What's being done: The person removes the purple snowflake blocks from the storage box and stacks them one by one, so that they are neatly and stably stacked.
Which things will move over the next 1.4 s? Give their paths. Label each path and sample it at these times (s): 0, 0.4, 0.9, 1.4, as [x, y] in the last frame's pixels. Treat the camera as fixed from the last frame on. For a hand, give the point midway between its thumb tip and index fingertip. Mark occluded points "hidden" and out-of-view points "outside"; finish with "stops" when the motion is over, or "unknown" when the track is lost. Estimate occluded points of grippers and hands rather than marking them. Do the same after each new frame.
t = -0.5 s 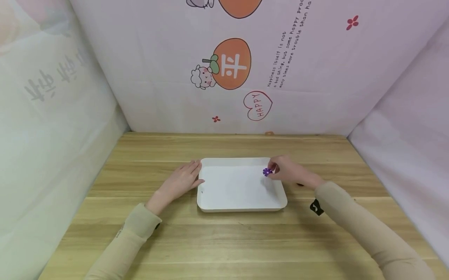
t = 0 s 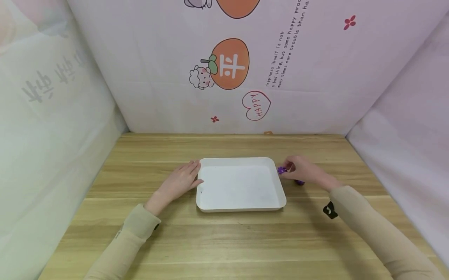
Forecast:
purple snowflake block: [282, 170] [291, 173] [298, 176] [299, 177]
right hand: [287, 173] [297, 175] [304, 177] [306, 178]

